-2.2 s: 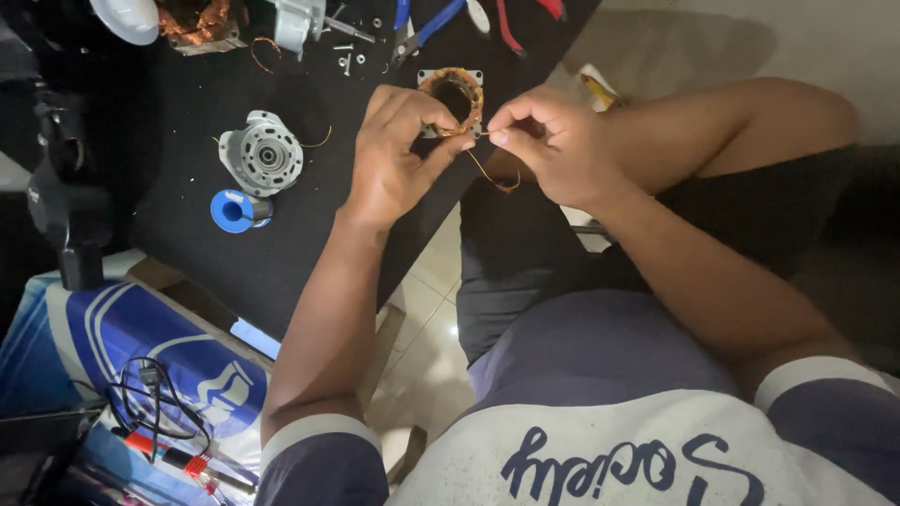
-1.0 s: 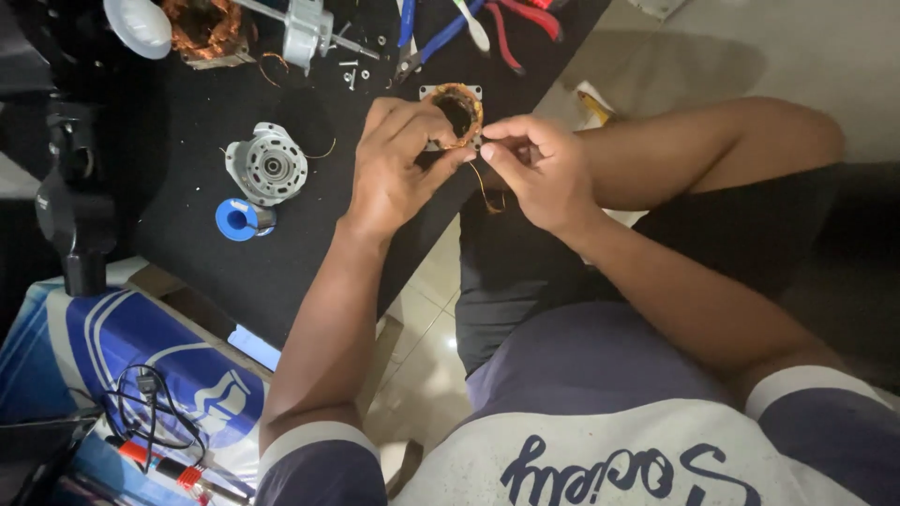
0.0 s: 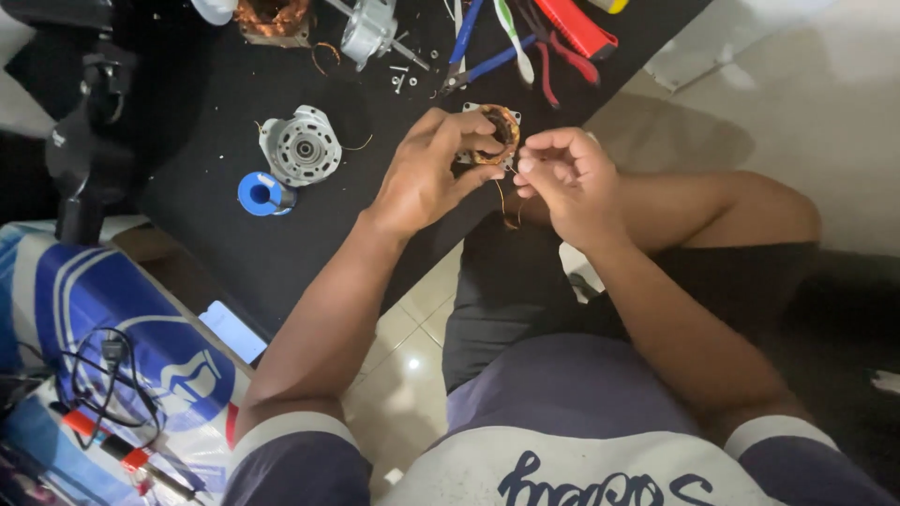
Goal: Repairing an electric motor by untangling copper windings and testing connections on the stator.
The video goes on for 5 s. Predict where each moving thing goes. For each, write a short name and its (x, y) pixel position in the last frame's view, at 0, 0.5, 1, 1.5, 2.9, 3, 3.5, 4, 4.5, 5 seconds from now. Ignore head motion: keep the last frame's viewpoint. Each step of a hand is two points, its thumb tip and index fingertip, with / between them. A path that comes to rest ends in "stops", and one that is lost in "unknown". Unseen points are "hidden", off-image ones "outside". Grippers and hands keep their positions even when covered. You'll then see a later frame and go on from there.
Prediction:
small stator with copper windings: (489, 136) (485, 133) (487, 128) (495, 130) (492, 115) (491, 118) (493, 122) (492, 125) (494, 129) (498, 131)
thin copper-coloured wire strand: (505, 214) (503, 191) (521, 158) (549, 120) (515, 128) (513, 125) (618, 127) (573, 145) (552, 145) (590, 150)
left hand: (499, 170)/(490, 129) (505, 174)/(489, 129) (495, 165)/(483, 122) (503, 167)/(488, 130) (498, 148)/(484, 124) (500, 152)/(487, 130) (503, 157)/(492, 143) (499, 156)/(501, 128) (501, 159)/(504, 148) (503, 161)/(506, 148)
right hand: (527, 163)/(533, 144) (522, 135)/(519, 123) (520, 105)/(518, 104) (664, 0)/(662, 3) (526, 141)/(521, 142) (526, 134)/(521, 129) outside/(799, 15) (627, 163)/(624, 98) (594, 158)/(594, 146) (668, 159)/(666, 152)

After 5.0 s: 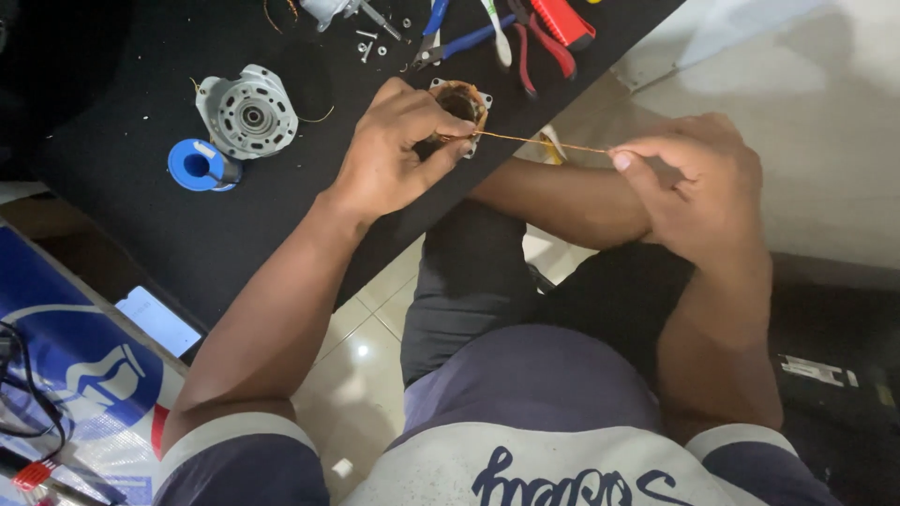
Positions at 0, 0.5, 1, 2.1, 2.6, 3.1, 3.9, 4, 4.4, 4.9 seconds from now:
small stator with copper windings: (458, 114) (463, 120) (472, 129) (464, 117) (465, 128) (470, 133) (465, 122) (467, 121) (469, 123) (474, 125)
thin copper-coloured wire strand: (548, 143) (573, 162) (568, 167) (526, 197) (515, 211) (506, 186) (493, 182) (491, 188) stops
left hand: (461, 147)/(467, 133) (462, 157)/(472, 139) (477, 161)/(482, 155) (465, 156)/(480, 141) (471, 159)/(478, 171) (475, 159)/(478, 170) (451, 135)/(449, 123) (452, 135)/(450, 124) (458, 140)/(454, 129) (464, 158)/(468, 150)
right hand: (620, 159)/(620, 152) (679, 184)/(666, 179) (723, 192)/(708, 209) (605, 218)/(595, 198) (575, 160)/(569, 158) (538, 151)/(534, 154) (516, 147)/(502, 159) (513, 147)/(501, 163) (507, 142)/(494, 160) (491, 154)/(497, 156)

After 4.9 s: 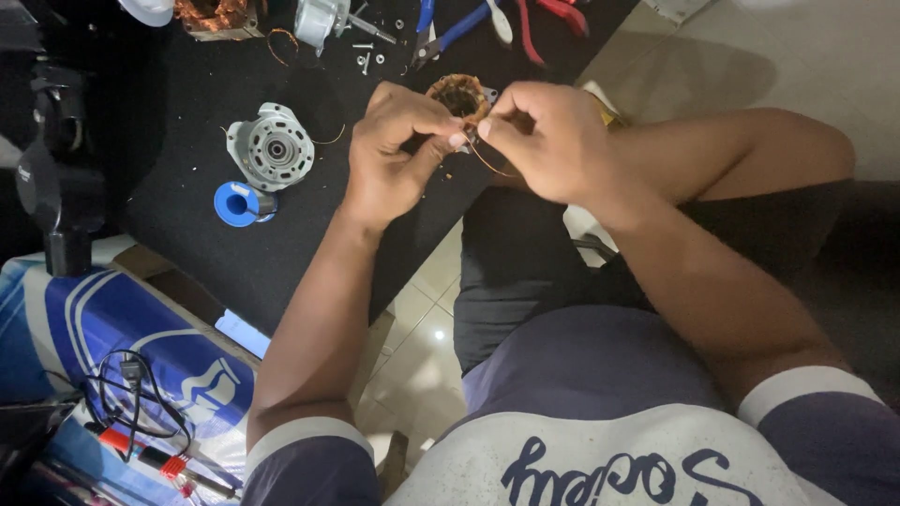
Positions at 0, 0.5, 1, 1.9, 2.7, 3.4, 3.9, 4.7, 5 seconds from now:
thin copper-coloured wire strand: (491, 167) (495, 179) (501, 180) (503, 184) (507, 117) (518, 158) (489, 186) (478, 207) (478, 205)
left hand: (460, 142)/(457, 135) (472, 160)/(477, 156) (477, 142)/(487, 153) (466, 157)/(469, 150) (463, 154)/(465, 152) (461, 139)/(458, 119) (458, 144)/(474, 128) (465, 146)/(469, 134) (461, 143)/(466, 137)
right hand: (489, 130)/(498, 130) (508, 163)/(504, 149) (499, 156)/(516, 150) (509, 135)/(509, 95) (642, 19)/(634, 8) (655, 150)/(649, 139) (576, 235)/(566, 221) (507, 314)/(502, 322) (511, 328)/(500, 354)

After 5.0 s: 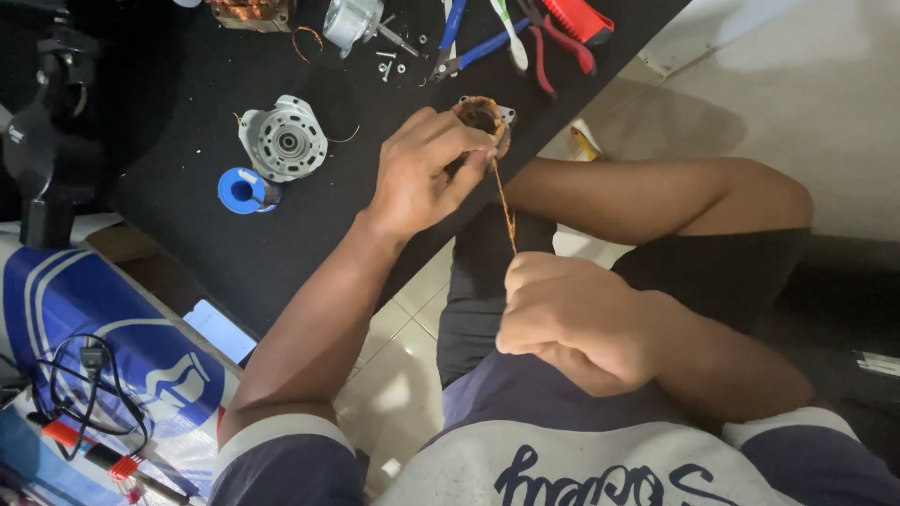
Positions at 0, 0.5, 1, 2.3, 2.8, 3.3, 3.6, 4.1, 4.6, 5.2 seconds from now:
small stator with copper windings: (481, 128) (478, 135) (483, 142) (486, 144) (486, 144) (485, 138) (483, 136) (484, 135) (509, 127) (498, 132)
thin copper-coloured wire strand: (506, 209) (528, 182) (511, 199) (498, 209) (496, 212) (509, 192) (511, 187) (544, 181) (580, 174) (592, 162)
left hand: (481, 153)/(489, 148) (477, 150)/(479, 145) (476, 153)/(490, 151) (483, 159)/(493, 161) (484, 161)/(498, 160) (474, 150)/(471, 144) (466, 146)/(461, 138) (475, 162)/(487, 159) (502, 172)/(526, 157) (506, 157)/(518, 165)
right hand: (522, 330)/(513, 353) (617, 147)/(593, 133) (545, 159)/(546, 151) (521, 159)/(527, 169) (512, 162)/(517, 169) (526, 153)/(528, 145) (532, 145)/(536, 142) (638, 143)/(633, 135) (710, 173)/(705, 143) (714, 184)/(731, 178)

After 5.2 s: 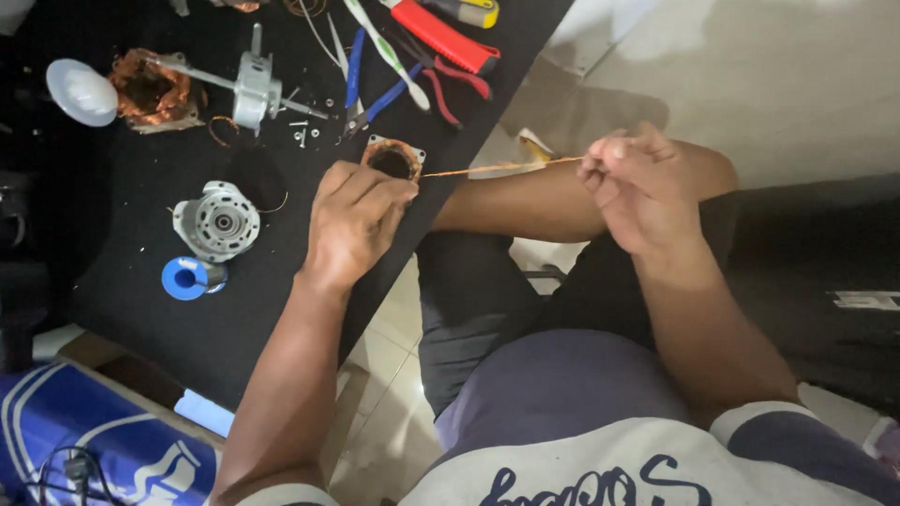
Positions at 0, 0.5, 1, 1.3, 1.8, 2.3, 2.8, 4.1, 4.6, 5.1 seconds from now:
small stator with copper windings: (392, 166) (383, 166) (388, 163) (388, 161) (386, 154) (333, 163) (352, 141) (383, 144) (383, 147) (388, 156)
thin copper-coloured wire strand: (501, 166) (499, 171) (497, 180) (500, 180) (497, 178) (483, 126) (417, 142) (401, 133) (414, 173) (423, 166)
left hand: (408, 187)/(420, 191) (403, 192)/(412, 177) (403, 195)/(413, 182) (402, 197)/(412, 182) (403, 185)/(410, 176) (355, 193)/(358, 181) (355, 151)/(355, 150) (374, 143)/(368, 138) stops
right hand: (616, 157)/(625, 148) (631, 152)/(626, 149) (613, 145)/(637, 142) (597, 150)/(634, 124) (623, 134)/(626, 98) (618, 92)/(594, 103) (522, 50)/(516, 52) (453, 123)/(444, 88) (430, 136)/(424, 117) (430, 116)/(429, 106)

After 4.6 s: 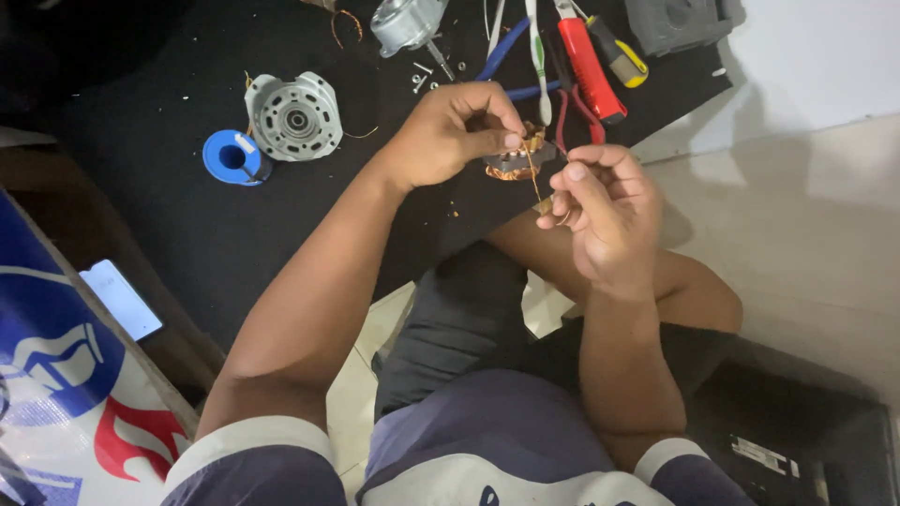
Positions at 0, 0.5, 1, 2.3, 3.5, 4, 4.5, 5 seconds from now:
small stator with copper windings: (516, 152) (516, 162) (519, 161) (522, 162) (530, 174) stops
thin copper-coloured wire strand: (537, 190) (547, 189) (567, 147) (544, 164) (544, 193) (558, 190) (535, 208) (517, 223)
left hand: (507, 143)/(514, 136) (513, 148)/(516, 143) (509, 148)/(513, 142) (515, 152)/(517, 146) (521, 192)/(529, 182) (515, 203)/(525, 195) stops
right hand: (579, 172)/(580, 154) (589, 157)/(589, 148) (585, 163)/(589, 156) (550, 176)/(556, 174) (542, 202)/(563, 186) (573, 204)/(588, 187) (545, 219)/(555, 209) (535, 221)/(550, 207)

